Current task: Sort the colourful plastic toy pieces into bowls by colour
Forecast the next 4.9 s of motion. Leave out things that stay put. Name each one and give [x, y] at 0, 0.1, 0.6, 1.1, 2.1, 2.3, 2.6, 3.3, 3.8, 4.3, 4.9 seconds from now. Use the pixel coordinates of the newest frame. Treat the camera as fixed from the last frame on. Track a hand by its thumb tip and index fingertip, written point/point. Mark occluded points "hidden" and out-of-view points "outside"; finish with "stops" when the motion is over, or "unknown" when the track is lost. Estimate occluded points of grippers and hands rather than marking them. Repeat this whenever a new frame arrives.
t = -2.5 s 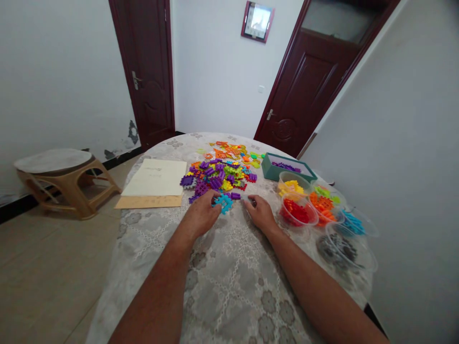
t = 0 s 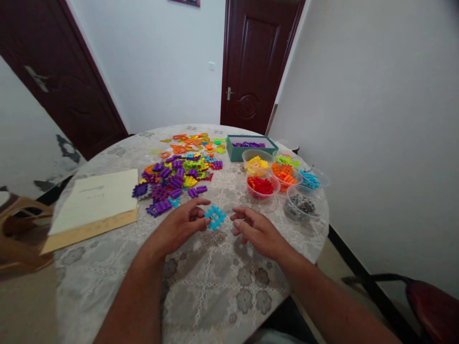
light blue square toy piece: [215, 218] [218, 220] [298, 178] [312, 174] hidden hidden hidden hidden hidden hidden hidden
heap of mixed colourful toy pieces: [176, 180] [176, 180] [176, 180] [176, 180] [175, 182] [173, 181] [178, 182] [191, 193] [197, 192] [191, 192] [186, 188]
dark purple solid square toy piece: [140, 190] [140, 190] [140, 190] [140, 190] [140, 190] [140, 190] [152, 194] [184, 204] [211, 212] [203, 211] hidden
light blue triangle toy piece: [174, 203] [174, 203] [174, 203] [174, 203] [174, 203] [174, 203] [174, 203] [199, 231] [199, 223] stops
left hand: [211, 219]/[212, 204] [214, 223]/[216, 206] [200, 207]/[198, 202] [180, 198]/[179, 195] [166, 216]/[158, 202] [165, 218]/[154, 203] [165, 219]/[147, 205] [186, 235]/[192, 218] [198, 222]/[196, 201] [205, 221]/[203, 195] [179, 214]/[184, 202]
right hand: [236, 222]/[231, 212] [226, 222]/[223, 212] [304, 177]/[302, 173] [322, 171]/[321, 168] [151, 185]/[147, 178] [126, 188]/[127, 181] [134, 197]/[141, 192] [181, 206]/[177, 205] [218, 201]/[213, 193] [215, 205]/[209, 199] [211, 210]/[204, 204]

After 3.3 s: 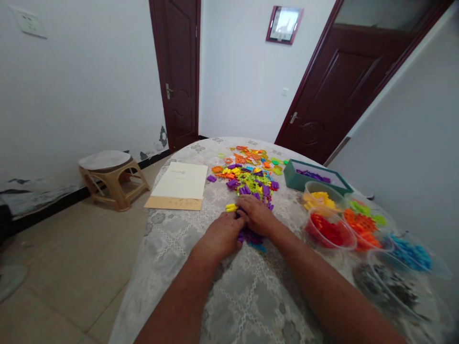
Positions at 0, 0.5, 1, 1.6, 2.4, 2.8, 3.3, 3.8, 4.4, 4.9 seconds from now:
heap of mixed colourful toy pieces: [251, 203] [257, 204] [253, 202] [248, 196] [256, 199] [254, 197] [250, 189] stops
dark purple solid square toy piece: [243, 211] [268, 231] [261, 227] hidden hidden [220, 216] [224, 217] stops
light blue triangle toy piece: [258, 247] [273, 242] stops
left hand: [238, 242]/[245, 228] [251, 235]/[254, 213] [257, 237]/[261, 210] [236, 218]/[241, 209] [251, 236]/[251, 215] [246, 229]/[251, 215] [257, 228]/[261, 214] [255, 220]/[257, 214] [255, 215]/[254, 209] [255, 211]/[255, 207]
right hand: [238, 211]/[234, 209] [275, 223]/[270, 212] [272, 225]/[265, 216] [264, 228]/[259, 218] [278, 229]/[277, 223] [271, 231]/[267, 220] [277, 222]/[271, 217] [275, 241]/[272, 230] [280, 233]/[271, 218] [276, 228]/[274, 213]

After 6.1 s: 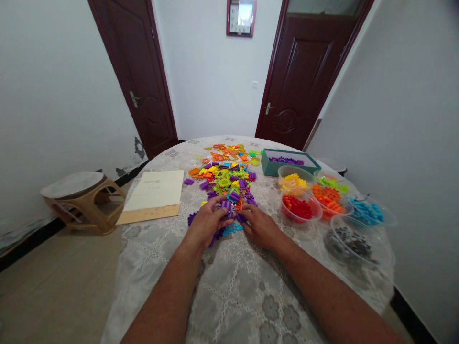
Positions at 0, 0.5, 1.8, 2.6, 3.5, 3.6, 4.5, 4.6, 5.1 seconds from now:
handful of purple ridged toy pieces: [227, 207] [236, 211] [239, 224] [280, 155] hidden hidden hidden hidden hidden
dark purple solid square toy piece: [192, 219] [192, 219] [192, 219] hidden [194, 219] [194, 219] [207, 219] [206, 217] [199, 214]
purple ridged toy piece: hidden hidden hidden [206, 237] [206, 237] [206, 237] [234, 219] stops
left hand: [230, 209]/[227, 197] [234, 208]/[231, 201] [242, 237]/[247, 205] [209, 203]/[208, 196] [195, 225]/[194, 209] [197, 237]/[198, 214] [207, 232]/[211, 216] [205, 227]/[211, 215] [205, 221]/[200, 221]
right hand: [245, 224]/[238, 215] [248, 217]/[247, 209] [243, 232]/[236, 220] [282, 148]/[288, 141] unknown

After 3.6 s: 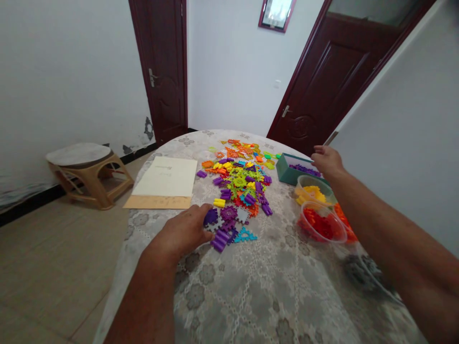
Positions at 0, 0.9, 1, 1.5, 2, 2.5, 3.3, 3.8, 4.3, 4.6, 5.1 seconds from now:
dark purple solid square toy piece: [210, 217] [223, 219] [222, 216] [219, 212] [249, 220] [299, 175] hidden hidden hidden hidden hidden
purple ridged toy piece: [221, 240] [252, 224] [254, 222] [253, 224] [255, 223] [300, 173] [310, 158] hidden hidden hidden hidden
purple gear toy piece: [229, 214] [229, 214] [229, 214] [229, 214] [229, 214] [229, 214] [229, 214] [229, 214] [229, 214] [243, 220] [251, 214]
left hand: [210, 236]/[212, 211] [220, 232]/[225, 215] [219, 227]/[225, 214] [222, 221]/[216, 220] [243, 228]/[248, 215] [229, 228]/[234, 219] [215, 220]/[220, 210] [208, 223]/[218, 210] [216, 223]/[222, 211] [224, 224]/[229, 213] [237, 216]/[235, 217]
right hand: [309, 153]/[309, 148] [253, 232]/[247, 220] [253, 226]/[249, 219] [250, 226]/[247, 220] [249, 223]/[247, 212] [294, 179]/[293, 173] [311, 157]/[319, 146] [255, 209]/[245, 200] [250, 222]/[245, 219] [244, 231]/[236, 215] [252, 214]/[249, 211]

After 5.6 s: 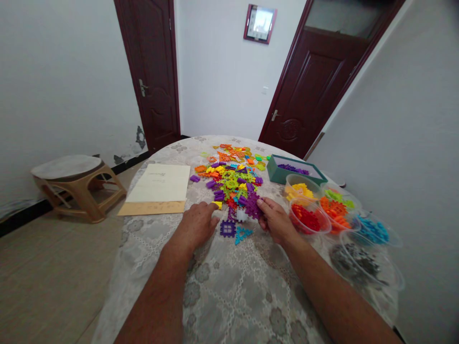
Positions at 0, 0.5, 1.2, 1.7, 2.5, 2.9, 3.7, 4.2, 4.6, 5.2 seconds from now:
purple gear toy piece: [252, 206] [291, 175] hidden hidden hidden hidden hidden hidden hidden hidden
grey perforated square toy piece: hidden [205, 219] [209, 221] [222, 218] [242, 214] [269, 211] [368, 256] [385, 254] [373, 260] [373, 260]
grey solid square toy piece: [242, 215] [242, 215] [242, 215] [253, 210] [256, 215] [291, 213] [382, 257] [397, 255] hidden hidden
left hand: [216, 219]/[218, 210] [203, 227]/[206, 208] [205, 228]/[206, 214] [224, 224]/[224, 213] [245, 221]/[243, 206] [247, 219]/[242, 202] [241, 216]/[237, 207] [241, 216]/[236, 207] [237, 211]/[232, 207] [227, 204]/[225, 203]
right hand: [258, 201]/[257, 209] [289, 174]/[293, 176] [254, 204]/[246, 196] [258, 210]/[254, 206] [249, 212]/[248, 215] [280, 216]/[276, 203] [384, 265]/[370, 254] [400, 260]/[387, 244] [391, 255]/[376, 248] [295, 306]/[278, 283]

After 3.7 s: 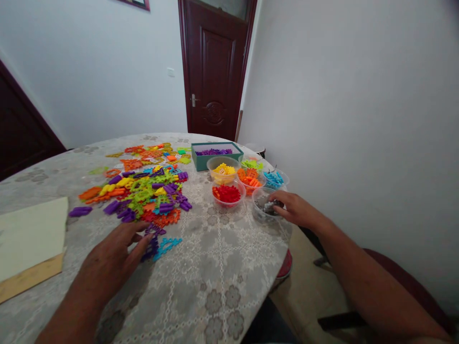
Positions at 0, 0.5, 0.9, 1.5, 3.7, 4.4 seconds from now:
grey perforated square toy piece: [270, 205] [278, 198] [271, 208] stops
grey solid square toy piece: [270, 205] [278, 199] hidden hidden hidden hidden
purple window-frame square toy piece: [149, 248] [149, 248] [149, 248] [149, 248] [144, 252] [158, 262]
left hand: [152, 235]/[149, 226] [150, 235]/[149, 226] [147, 231]/[146, 227] [133, 230]/[135, 227] [149, 231]/[143, 224] [161, 239]/[151, 221]
right hand: [277, 208]/[270, 204] [283, 199]/[277, 191] [276, 199]/[270, 199] [221, 287]/[204, 278] [279, 165]/[275, 164] [165, 196]/[167, 189]

